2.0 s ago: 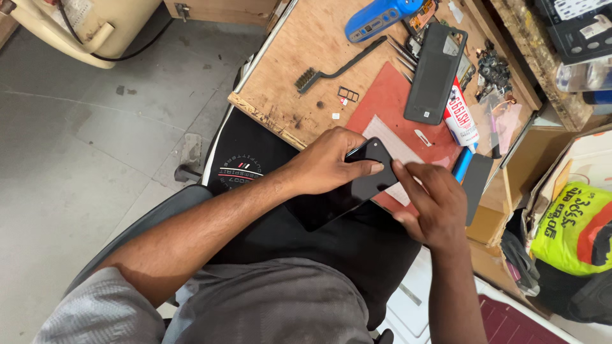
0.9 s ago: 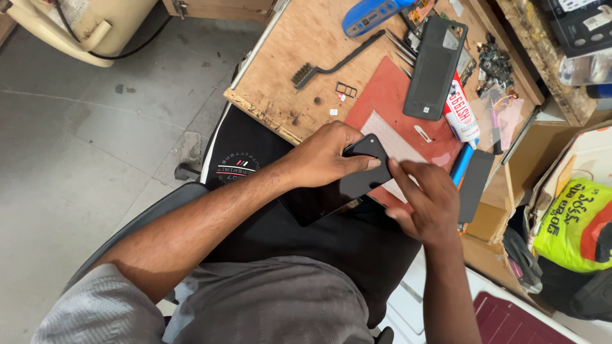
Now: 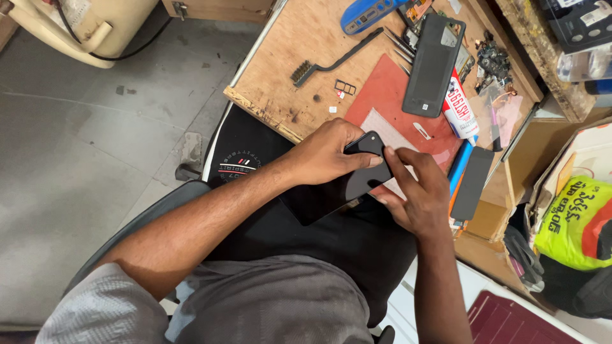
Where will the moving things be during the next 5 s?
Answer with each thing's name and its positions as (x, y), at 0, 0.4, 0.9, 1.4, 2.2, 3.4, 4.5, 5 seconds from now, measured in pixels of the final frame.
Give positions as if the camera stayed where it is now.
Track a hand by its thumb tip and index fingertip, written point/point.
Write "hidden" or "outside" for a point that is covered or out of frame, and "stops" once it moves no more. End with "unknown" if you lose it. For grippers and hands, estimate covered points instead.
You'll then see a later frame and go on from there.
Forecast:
black smartphone: (338, 179) (337, 179) (336, 184) (333, 187) (335, 194) (331, 202) (317, 201) (322, 190)
small black fob-shaped object: hidden hidden hidden hidden hidden (498, 276) (374, 79) (372, 81)
left hand: (377, 163)/(361, 163) (377, 163)/(365, 161) (376, 167)/(358, 163) (379, 172)/(370, 160) (376, 182)/(359, 177) (368, 184)/(356, 186) (358, 198)/(365, 182) (362, 183)/(342, 178)
right hand: (372, 198)/(389, 152) (378, 195)/(390, 157) (369, 189)/(385, 148) (367, 190)/(379, 142) (372, 217)/(386, 164) (535, 301)/(530, 260) (364, 94)/(369, 57) (391, 87)/(391, 75)

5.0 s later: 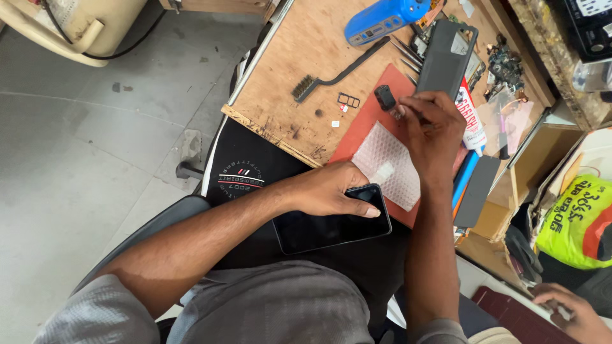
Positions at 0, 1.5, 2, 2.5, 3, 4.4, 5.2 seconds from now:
black smartphone: (332, 220) (331, 221) (333, 221) (349, 201) (397, 176) (390, 175) (390, 175)
left hand: (374, 215)/(353, 207) (373, 219)/(353, 213) (375, 219)/(349, 208) (383, 186)/(378, 183) (388, 152)/(383, 165) (370, 170)/(379, 162) (373, 159)/(369, 148)
right hand: (406, 108)/(406, 96) (406, 111)/(395, 100) (398, 101)/(396, 98) (455, 118)/(450, 112) (473, 166)/(476, 172) (385, 166)/(384, 161) (417, 162)/(403, 175)

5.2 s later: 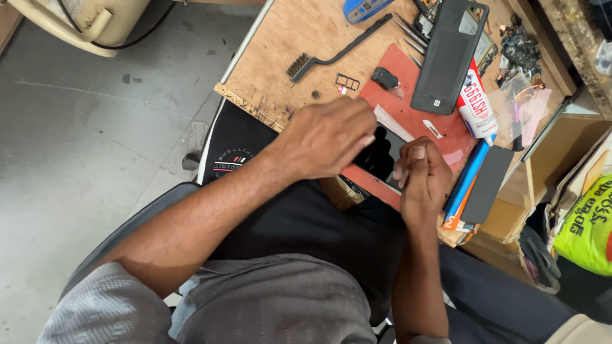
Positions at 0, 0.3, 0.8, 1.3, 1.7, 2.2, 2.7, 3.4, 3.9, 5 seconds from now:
black smartphone: (388, 159) (388, 159) (388, 159) (388, 159) (388, 159) (388, 159) (391, 161) (399, 168) (349, 144) (332, 153)
left hand: (369, 139)/(365, 127) (345, 106)/(332, 96) (347, 124)/(341, 112) (344, 120)/(359, 113) (353, 116)/(364, 108) (371, 122)/(370, 108) (373, 180)/(362, 126) (379, 170)/(384, 127) (368, 125)/(360, 127) (362, 138)/(353, 126)
right hand: (419, 144)/(404, 159) (419, 151)/(415, 151) (430, 158)/(438, 161) (430, 161)/(439, 160) (444, 157)/(442, 154) (433, 159)/(436, 152) (403, 170)/(411, 162) (414, 162)/(418, 159) (405, 156)/(404, 154) (380, 143)/(382, 136)

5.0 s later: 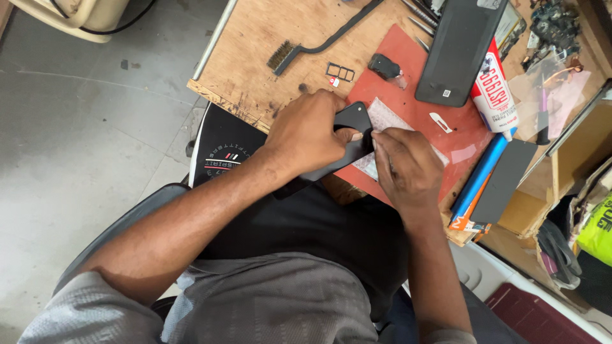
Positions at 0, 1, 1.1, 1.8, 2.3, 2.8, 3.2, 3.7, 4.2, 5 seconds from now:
left hand: (355, 135)/(346, 120) (355, 138)/(336, 123) stops
right hand: (376, 140)/(377, 133) (397, 166)/(383, 135) (390, 164)/(374, 136) (395, 166)/(379, 140) (393, 162)/(393, 130) (379, 175)/(413, 131) (369, 179)/(406, 131) (370, 186)/(403, 136) (386, 173)/(391, 149) (379, 176)/(374, 147)

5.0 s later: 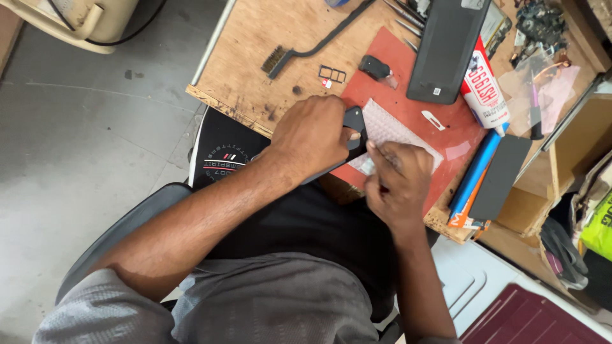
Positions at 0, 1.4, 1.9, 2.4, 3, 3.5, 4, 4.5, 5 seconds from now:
black smartphone: (323, 153) (367, 174) (367, 177) (367, 179) (382, 158) (383, 147) stops
left hand: (350, 135)/(333, 124) (378, 133)/(373, 131) (372, 127)/(337, 144) (376, 134)/(343, 143) (383, 149)/(380, 139) (378, 131)/(373, 119) (380, 130)/(379, 109) (380, 130)/(378, 108) (377, 131)/(371, 116)
right hand: (377, 173)/(370, 144) (391, 174)/(495, 149) (382, 178)/(479, 142) (390, 180)/(482, 145) (401, 160)/(460, 112) (390, 120)/(387, 110) (401, 124)/(387, 105) (400, 126)/(384, 102) (393, 133)/(381, 106)

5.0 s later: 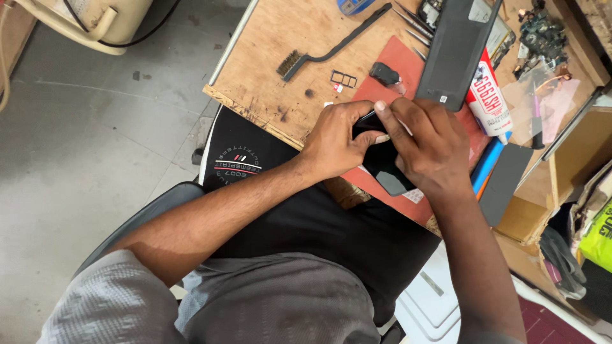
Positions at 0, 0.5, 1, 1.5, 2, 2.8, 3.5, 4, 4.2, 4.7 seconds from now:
right hand: (397, 138)/(386, 111) (404, 139)/(390, 108) (413, 138)/(396, 116) (378, 103)/(389, 91) (400, 136)/(385, 110) (431, 177)/(411, 151) (437, 175)/(416, 158) (426, 167)/(408, 143) (414, 153)/(396, 128) (450, 194)/(434, 178)

